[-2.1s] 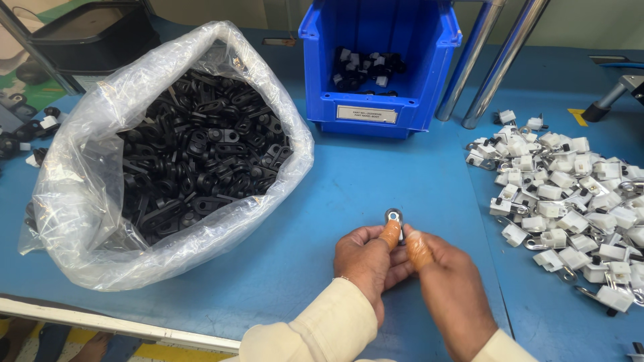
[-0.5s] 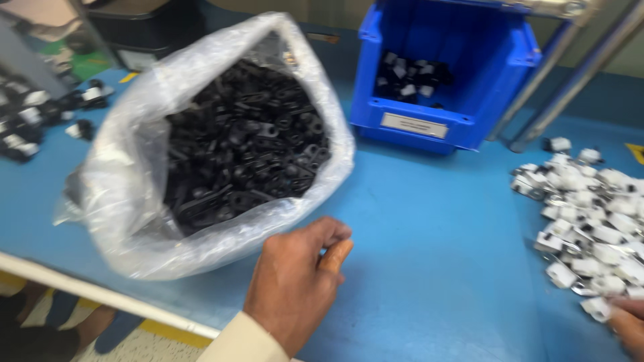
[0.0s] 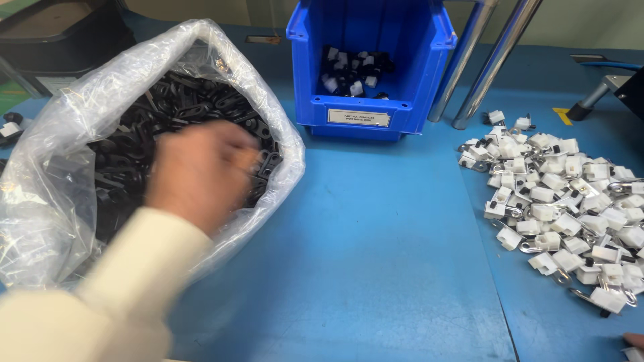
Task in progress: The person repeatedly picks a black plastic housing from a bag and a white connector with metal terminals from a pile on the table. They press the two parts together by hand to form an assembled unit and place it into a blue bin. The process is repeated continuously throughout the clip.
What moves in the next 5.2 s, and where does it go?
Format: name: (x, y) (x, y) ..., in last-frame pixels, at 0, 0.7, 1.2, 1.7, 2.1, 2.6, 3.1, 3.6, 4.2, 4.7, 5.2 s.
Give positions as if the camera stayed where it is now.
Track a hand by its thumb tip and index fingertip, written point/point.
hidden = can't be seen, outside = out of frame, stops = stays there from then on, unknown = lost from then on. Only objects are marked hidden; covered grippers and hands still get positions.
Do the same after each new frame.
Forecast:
black plastic housing: hidden hidden hidden (356, 255) (361, 257) (379, 257) (371, 254) (371, 248) (370, 241) (378, 254) (376, 255)
white connector with metal terminal: hidden (466, 268) (437, 259) (432, 255) (409, 238) (390, 243) (383, 247) (384, 248) (380, 232) (376, 234) (371, 235)
left hand: (249, 158)/(249, 151) (260, 172)/(255, 152) (298, 177)/(302, 157) (335, 241)/(327, 226) (358, 244)/(344, 245) (373, 254)/(357, 265) (363, 245)/(363, 261) (369, 248)/(360, 248) (364, 258)/(364, 256) (369, 244)/(372, 260) (376, 251)/(358, 259)

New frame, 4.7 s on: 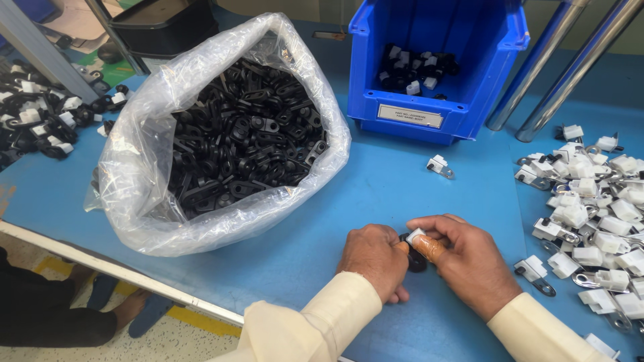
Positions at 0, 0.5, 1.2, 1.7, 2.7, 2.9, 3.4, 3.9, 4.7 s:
black plastic housing: (414, 256) (411, 257) (402, 254) (401, 255) (402, 248) (397, 246) (387, 243) (398, 248) (399, 245)
white connector with metal terminal: (415, 237) (409, 237) (407, 237) (404, 237) (408, 247) (403, 241) (394, 239) (405, 243) (403, 238)
left hand: (405, 245)/(406, 262) (412, 253)/(392, 258) (389, 242)/(393, 245) (399, 260)/(392, 242) (415, 260)/(402, 262) (415, 261)/(396, 256) (393, 250)/(387, 228) (414, 260)/(405, 235) (413, 253)/(406, 229)
right hand: (417, 240)/(409, 227) (409, 240)/(402, 223) (407, 238)/(403, 223) (405, 238)/(405, 235) (411, 232)/(408, 243) (404, 232)/(408, 240) (418, 226)/(407, 251) (420, 245)/(416, 258) (435, 233)/(420, 258)

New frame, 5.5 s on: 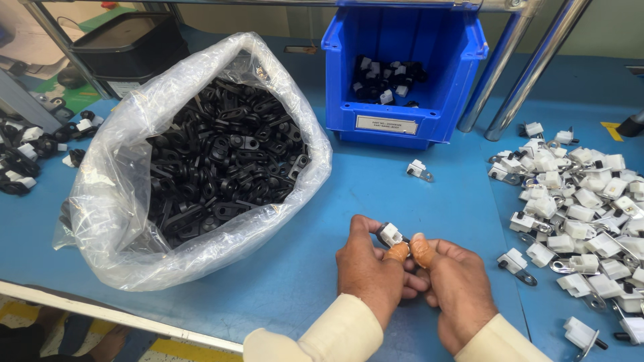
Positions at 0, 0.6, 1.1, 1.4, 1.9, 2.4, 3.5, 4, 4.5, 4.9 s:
black plastic housing: (386, 240) (383, 239) (411, 245) (413, 239) (417, 236) (416, 229) (410, 234) (412, 237) (404, 150) (420, 101)
white connector with metal terminal: (390, 235) (384, 234) (409, 249) (413, 247) (416, 239) (416, 232) (409, 235) (419, 233) (409, 147) (423, 100)
left hand: (404, 245)/(386, 228) (404, 241)/(382, 231) (409, 247)/(403, 247) (407, 237)/(406, 244) (414, 238)/(407, 243) (417, 230)/(412, 241) (407, 234)/(400, 242) (413, 249)/(405, 230) (372, 262)/(361, 245) (337, 273)/(337, 259)
right hand: (421, 237)/(411, 253) (416, 235)/(407, 252) (428, 219)/(418, 234) (428, 228)/(420, 239) (444, 218)/(428, 232) (443, 224)/(428, 234) (432, 217)/(417, 226) (437, 226)/(430, 232) (428, 150)/(420, 155) (518, 214)/(521, 201)

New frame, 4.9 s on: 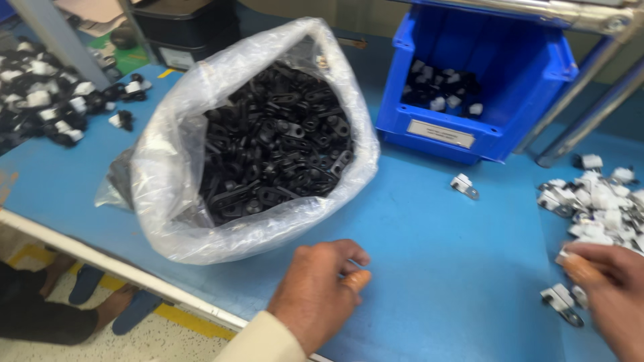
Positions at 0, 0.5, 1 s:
white connector with metal terminal: (463, 185) (463, 185) (433, 223)
left hand: (364, 276)/(365, 262) (326, 192)/(326, 184) (301, 152)/(301, 144)
right hand: (557, 248)/(560, 235) (484, 200)/(484, 190) (419, 229)/(426, 207)

